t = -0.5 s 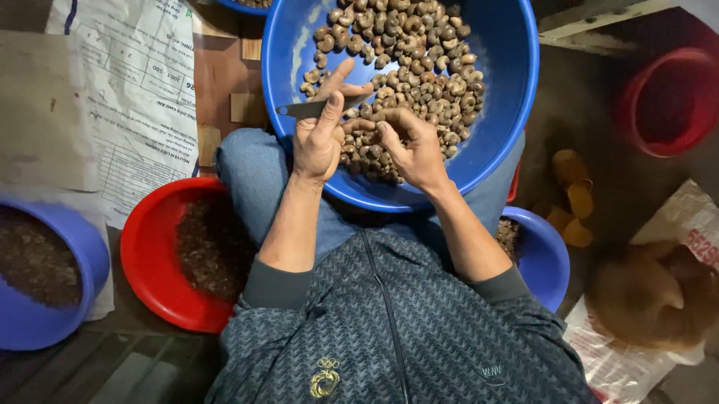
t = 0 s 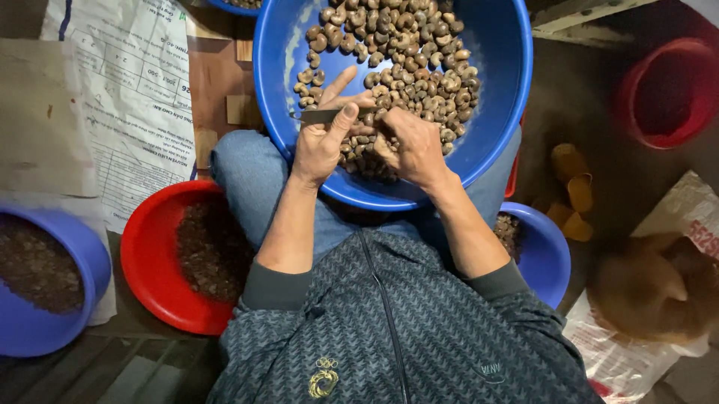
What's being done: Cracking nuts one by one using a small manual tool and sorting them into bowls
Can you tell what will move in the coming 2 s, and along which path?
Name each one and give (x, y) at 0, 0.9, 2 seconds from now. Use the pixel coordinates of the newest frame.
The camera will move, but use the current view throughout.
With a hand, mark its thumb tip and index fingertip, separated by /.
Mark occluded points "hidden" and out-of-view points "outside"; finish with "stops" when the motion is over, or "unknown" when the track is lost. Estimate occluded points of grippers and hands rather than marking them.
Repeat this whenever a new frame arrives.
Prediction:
small metal knife: (330, 114) (300, 100) (338, 113)
left hand: (355, 109)/(371, 104) (309, 87)/(328, 78) (364, 105)/(372, 99)
right hand: (376, 136)/(380, 123) (374, 50)/(379, 12) (379, 106)/(379, 77)

